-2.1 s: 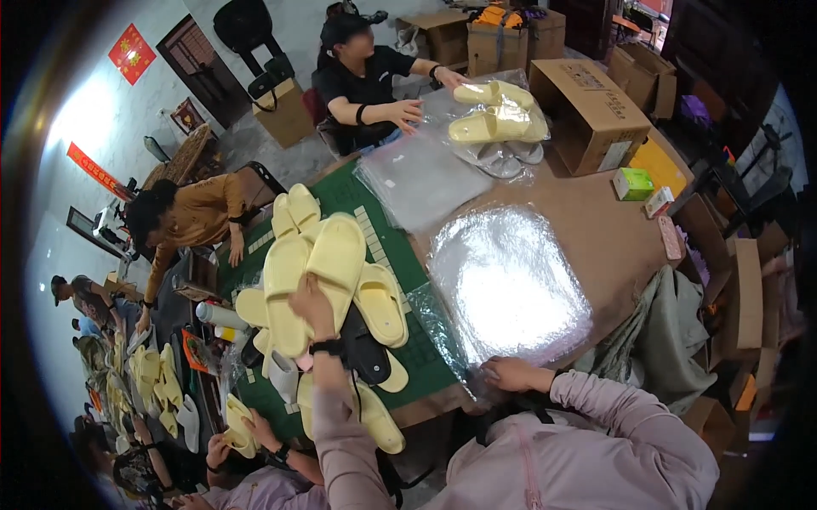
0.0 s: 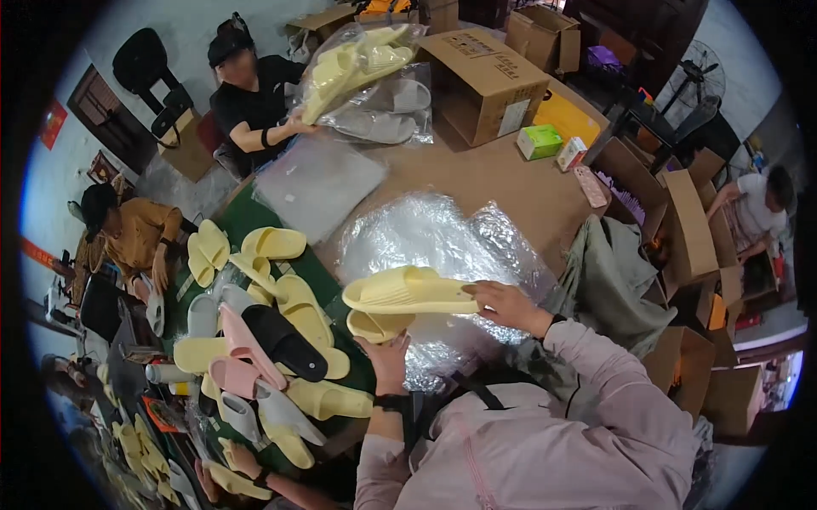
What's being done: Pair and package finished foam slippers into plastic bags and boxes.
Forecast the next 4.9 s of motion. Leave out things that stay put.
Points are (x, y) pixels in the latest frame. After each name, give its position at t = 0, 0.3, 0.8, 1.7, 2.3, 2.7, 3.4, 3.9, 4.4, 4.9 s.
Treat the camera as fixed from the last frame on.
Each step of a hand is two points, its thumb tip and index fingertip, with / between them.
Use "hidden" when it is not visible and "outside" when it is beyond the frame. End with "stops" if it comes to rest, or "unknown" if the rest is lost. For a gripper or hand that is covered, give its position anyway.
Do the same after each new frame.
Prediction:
yellow foam slipper: (411, 293) (425, 328) (434, 330) (357, 392) (408, 368) (472, 317) (446, 293) (454, 311) (459, 323) (457, 325)
yellow foam slipper: (379, 324) (404, 292) (409, 295) (347, 343) (424, 329) (487, 263) (476, 280) (471, 282) (465, 279) (477, 282)
clear plastic bag: (508, 252) (508, 252) (519, 255) (445, 274) (447, 254) (447, 254) (447, 254) (447, 254) (447, 254) (433, 263)
left hand: (360, 337)/(382, 323) (375, 338)/(382, 329) (403, 337)/(386, 337) (314, 423)/(318, 413) (341, 372)/(355, 347) (408, 309)/(427, 291) (418, 309)/(432, 300) (430, 330)/(430, 321) (448, 354)/(445, 336) (447, 354)/(428, 330)
right hand: (480, 309)/(473, 298) (480, 329)/(467, 312) (485, 318)/(480, 289) (414, 298)/(414, 283) (451, 336)/(431, 348) (500, 285)/(486, 278) (460, 332)/(459, 303) (469, 342)/(461, 322) (466, 324)/(459, 316) (476, 329)/(470, 314)

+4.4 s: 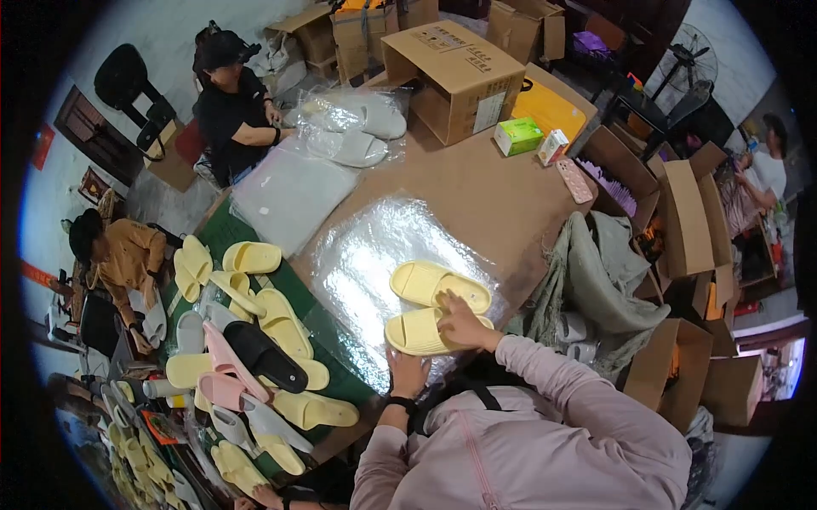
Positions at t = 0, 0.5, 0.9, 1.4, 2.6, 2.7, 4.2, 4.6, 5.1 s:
yellow foam slipper: (434, 333) (424, 339) (473, 327) (465, 378) (418, 310) (416, 308) (478, 215) stops
yellow foam slipper: (440, 287) (447, 295) (446, 302) (465, 339) (469, 284) (467, 284) (509, 203) stops
pink foam slipper: (226, 390) (226, 390) (226, 390) (226, 390) (226, 390) (226, 390) (222, 398) (177, 333) (312, 306)
pink foam slipper: (235, 363) (235, 363) (235, 363) (235, 363) (235, 363) (235, 363) (228, 371) (228, 345) (421, 292)
clear plastic bag: (402, 280) (397, 278) (401, 283) (406, 280) (416, 278) (415, 277) (497, 226) stops
left hand: (429, 361)/(425, 343) (427, 361)/(407, 338) (406, 350)/(402, 342) (400, 341)/(394, 341) (439, 335)/(441, 309) (443, 336)/(446, 310) (225, 402)/(223, 395) (196, 352)/(195, 342) (309, 346)/(318, 322)
right hand: (445, 331)/(438, 323) (450, 341)/(445, 325) (489, 329)/(478, 311) (475, 359)/(465, 356) (450, 321)/(450, 306) (446, 323)/(446, 306) (455, 345)/(445, 335) (444, 343)/(435, 331) (392, 313)/(394, 269)

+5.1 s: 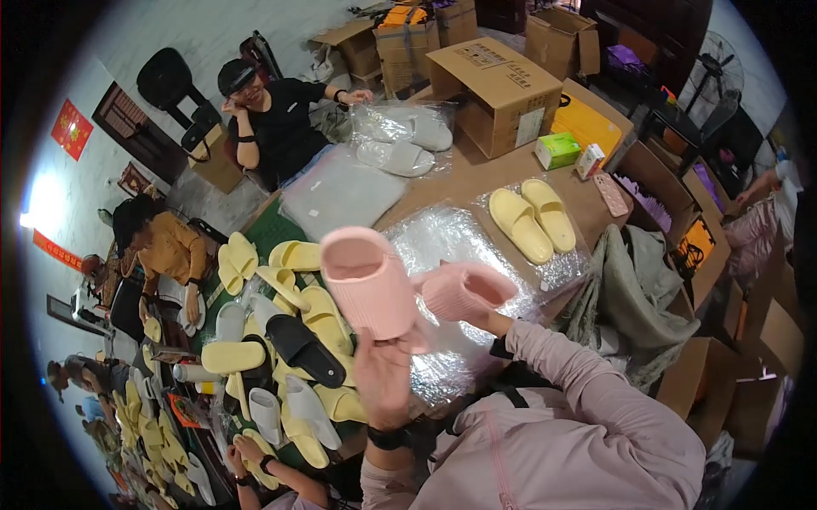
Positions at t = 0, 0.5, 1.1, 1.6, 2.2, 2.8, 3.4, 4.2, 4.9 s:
pink foam slipper: (370, 287) (445, 305) (443, 311) (446, 302) (511, 325) (497, 362) (489, 385) (502, 388) (502, 338)
pink foam slipper: (465, 291) (493, 295) (490, 284) (483, 282) (530, 288) (490, 329) (466, 347) (478, 346) (522, 299)
left hand: (357, 332)/(368, 310) (427, 314)/(438, 304) (439, 348)/(438, 344) (439, 348)/(438, 343) (466, 372)/(465, 348) (475, 378)/(466, 355) (446, 363)/(447, 353) (419, 314)/(421, 310) (444, 320)/(441, 305)
right hand: (434, 312)/(439, 272) (504, 302)/(507, 286) (468, 326)/(460, 321) (465, 312)/(464, 299) (527, 325)/(523, 316) (508, 345)/(500, 344) (497, 363)/(491, 364) (507, 370)/(495, 369) (513, 326)/(506, 326)

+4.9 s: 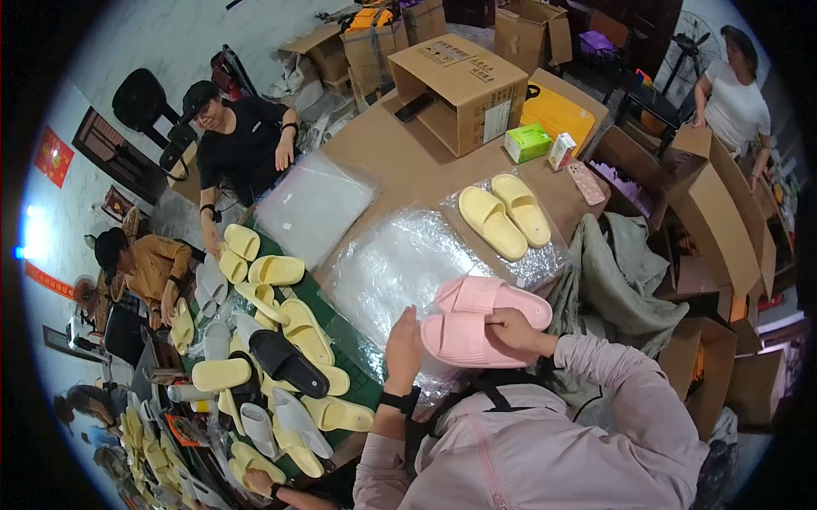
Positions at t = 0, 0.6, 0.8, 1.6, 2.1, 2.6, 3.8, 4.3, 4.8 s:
pink foam slipper: (475, 340) (430, 303) (438, 283) (471, 218) stops
pink foam slipper: (493, 300) (476, 283) (484, 267) (506, 195) (499, 192) stops
pair of yellow foam slippers: hidden (258, 402) (258, 402) (258, 402) (260, 397) (261, 380) (408, 315) (427, 303) (460, 330)
clear plastic bag: (415, 291) (431, 292) (445, 283) (499, 227) (492, 222) stops
left hand: (417, 325)/(414, 310) (475, 353)/(484, 333) (508, 379)/(526, 361) (340, 374)/(323, 367) (269, 397)/(247, 405) (259, 392)/(253, 389) (430, 375)/(427, 369) (461, 363)/(449, 344) (449, 372)/(439, 356)
right hand: (490, 326)/(483, 326) (459, 327)/(455, 308) (459, 301)/(457, 285) (524, 274)/(522, 261) (489, 324)/(481, 308) (481, 345)/(475, 330) (412, 331)/(411, 324) (456, 316)/(445, 295) (483, 327)/(475, 312)

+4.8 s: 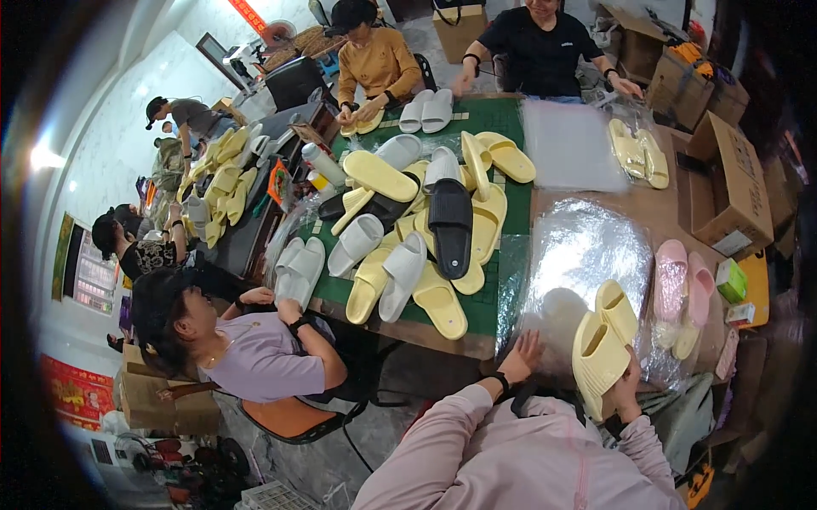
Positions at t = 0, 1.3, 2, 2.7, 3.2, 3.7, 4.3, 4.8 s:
pair of yellow foam slippers: (605, 347) (571, 385) (597, 343) (597, 322) (592, 321) (587, 325) (586, 326) (581, 308)
left hand: (534, 361)/(543, 343) (549, 337)/(549, 330) (567, 329)/(579, 306) (573, 340)/(592, 316) (570, 338)/(586, 314) (556, 317)/(569, 292) (550, 338)/(568, 310) (575, 353)/(598, 342)
right hand: (610, 362)/(616, 346) (591, 396)/(581, 387) (595, 369)/(594, 356) (594, 346)/(602, 336) (587, 343)/(594, 335) (598, 337)/(600, 336) (590, 338)/(594, 336) (578, 334)/(583, 330)

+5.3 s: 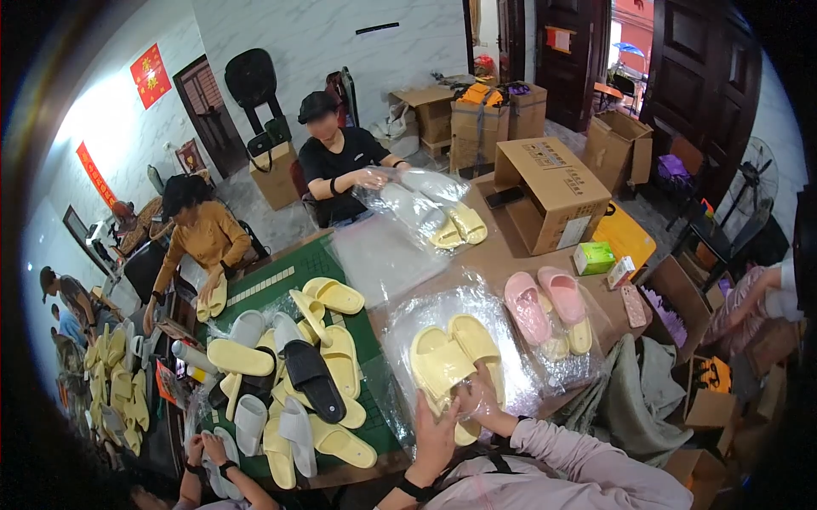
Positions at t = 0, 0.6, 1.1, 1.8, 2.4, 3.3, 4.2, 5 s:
pair of yellow foam slippers: (456, 370) (437, 392) (419, 396) (453, 283) (520, 279) stops
pair of grey foam slippers: (274, 430) (274, 430) (274, 430) (274, 430) (274, 430) (274, 429) (445, 381) (446, 383)
clear plastic bag: (453, 360) (439, 390) (430, 407) (473, 308) (532, 298) stops
left hand: (454, 420)/(461, 401) (366, 392)/(374, 390) (423, 407)/(435, 406) (435, 423)/(436, 406) (444, 427)/(449, 418) (288, 437)/(279, 436) (462, 423)/(460, 406) (466, 445)/(459, 433)
right hand: (456, 392)/(465, 381) (481, 379)/(482, 370) (470, 451)/(466, 396) (530, 287)/(529, 276) (473, 391)/(467, 380) (454, 446)/(454, 436) (470, 392)/(477, 380) (453, 404)/(451, 393)

